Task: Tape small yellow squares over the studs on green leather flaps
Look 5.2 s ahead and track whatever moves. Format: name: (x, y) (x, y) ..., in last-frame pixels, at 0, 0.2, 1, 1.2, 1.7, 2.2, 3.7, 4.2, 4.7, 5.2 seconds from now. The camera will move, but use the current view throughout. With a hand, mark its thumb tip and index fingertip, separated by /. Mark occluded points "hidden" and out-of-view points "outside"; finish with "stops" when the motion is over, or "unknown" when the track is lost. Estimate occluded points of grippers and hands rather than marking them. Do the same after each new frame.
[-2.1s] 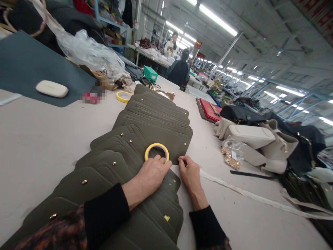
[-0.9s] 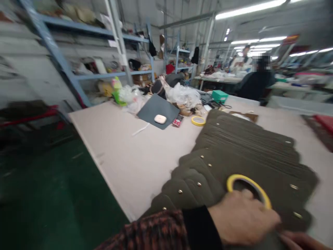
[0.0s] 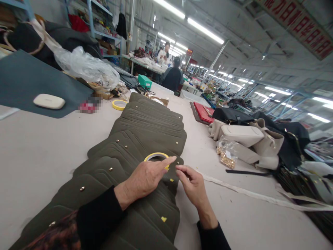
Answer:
left hand: (166, 170)/(174, 160) (166, 172)/(174, 159) (167, 170)/(166, 174) (169, 174)/(168, 177) (163, 175)/(164, 176) (162, 174)/(164, 176) (163, 172)/(164, 174) (164, 172)/(163, 173) (163, 169)/(163, 173) (163, 169)/(172, 156)
right hand: (179, 172)/(175, 169) (173, 173)/(168, 170) (171, 167)/(171, 170) (177, 164)/(178, 168) (177, 162)/(176, 167) (181, 162)/(182, 159) (174, 179)/(171, 182) (173, 179)/(170, 179) (175, 167)/(171, 166) (172, 168)/(167, 163)

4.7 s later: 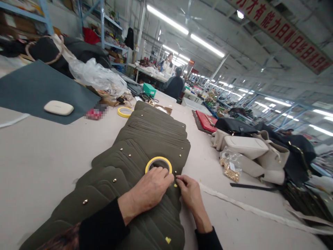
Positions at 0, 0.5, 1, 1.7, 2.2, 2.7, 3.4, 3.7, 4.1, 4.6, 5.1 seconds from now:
left hand: (168, 182)/(168, 185) (168, 182)/(177, 168) (168, 183)/(172, 181) (167, 180)/(167, 182) (165, 182)/(165, 184) (164, 181)/(165, 183) (167, 181)/(169, 183) (168, 180)/(169, 181) (168, 178)/(169, 180) (168, 175)/(175, 169) (166, 177)/(173, 169)
right hand: (179, 179)/(175, 178) (177, 181)/(172, 176) (176, 184)/(171, 186) (180, 173)/(178, 177) (176, 171)/(174, 173) (178, 177)/(174, 176) (177, 173)/(174, 172) (177, 172)/(174, 170) (173, 174)/(173, 172) (179, 173)/(176, 170) (174, 178)/(169, 178)

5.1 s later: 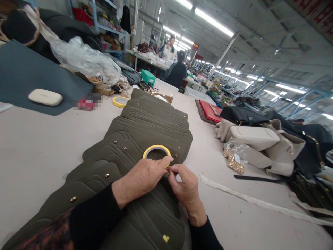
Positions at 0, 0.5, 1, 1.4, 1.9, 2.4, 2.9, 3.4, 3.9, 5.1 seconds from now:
left hand: (165, 171)/(172, 162) (166, 165)/(165, 169) (162, 168)/(163, 170) (163, 170)/(164, 171) (162, 167)/(164, 169) (164, 165)/(165, 168) (165, 168)/(175, 154) (164, 168)/(167, 168) (168, 166)/(168, 168) (165, 171)/(167, 171)
right hand: (173, 172)/(168, 173) (171, 165)/(170, 167) (179, 158)/(178, 159) (176, 157)/(175, 157) (176, 160)/(174, 159) (172, 169)/(169, 171) (174, 169)/(171, 164) (174, 170)/(169, 170) (180, 161)/(180, 163) (176, 167)/(174, 167)

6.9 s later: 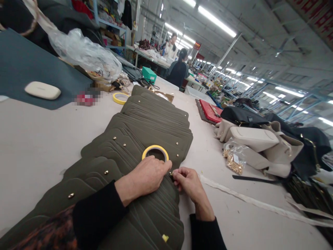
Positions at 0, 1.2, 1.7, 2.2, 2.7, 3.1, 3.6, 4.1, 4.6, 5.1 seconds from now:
left hand: (162, 172)/(166, 172) (165, 173)/(165, 173) (166, 168)/(169, 169) (167, 170)/(176, 154) (168, 167)/(169, 170) (169, 169)/(169, 172) (166, 171)/(166, 172) (164, 168)/(166, 171) (165, 167)/(166, 170) (167, 166)/(171, 165)
right hand: (174, 174)/(173, 177) (173, 173)/(170, 178) (172, 180)/(169, 184) (176, 172)/(172, 166) (178, 171)/(173, 171) (183, 162)/(181, 165) (176, 163)/(173, 164) (178, 168)/(174, 167) (174, 167)/(171, 169) (176, 170)/(172, 168)

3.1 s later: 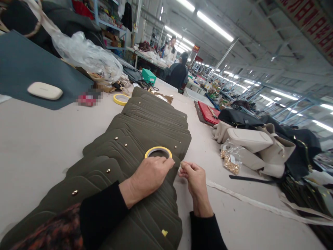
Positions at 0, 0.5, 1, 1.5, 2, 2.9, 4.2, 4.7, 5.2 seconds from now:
yellow tape roll: (158, 156) (156, 154) (155, 154) (155, 154) (157, 153) (156, 153) (154, 150) (153, 150) (155, 147)
left hand: (168, 168)/(168, 170) (165, 169)/(165, 171) (162, 167)/(164, 170) (164, 166)/(165, 168) (165, 165)/(170, 164) (166, 165)/(166, 169) (161, 163)/(162, 166) (162, 164)/(163, 166) (163, 159)/(170, 154)
right hand: (181, 161)/(180, 164) (174, 162)/(172, 163) (177, 167)/(173, 166) (173, 166)/(170, 168) (174, 169)/(171, 167) (174, 165)/(172, 166) (175, 163)/(177, 159) (170, 164)/(166, 166) (171, 164)/(167, 166)

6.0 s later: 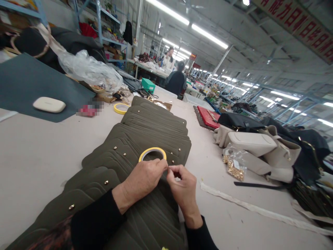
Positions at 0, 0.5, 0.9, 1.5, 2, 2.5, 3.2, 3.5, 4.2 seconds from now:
yellow tape roll: (153, 157) (153, 157) (153, 158) (153, 159) (153, 159) (119, 134) (43, 153) stops
stack of green leather flaps: (116, 206) (116, 206) (116, 206) (116, 206) (116, 206) (116, 206) (92, 216) (90, 217) outside
left hand: (163, 169)/(164, 171) (162, 171)/(163, 173) (161, 172)/(162, 174) (161, 172)/(162, 174) (161, 173)/(162, 174) (135, 149)/(143, 141) outside/(48, 193) outside/(33, 231) outside
right hand: (171, 171)/(168, 171) (175, 163)/(173, 164) (173, 163)/(171, 164) (174, 162)/(174, 159) (173, 164)/(170, 163) (170, 159)/(167, 156) (147, 152)/(152, 149) (134, 166)/(143, 166) outside/(50, 244)

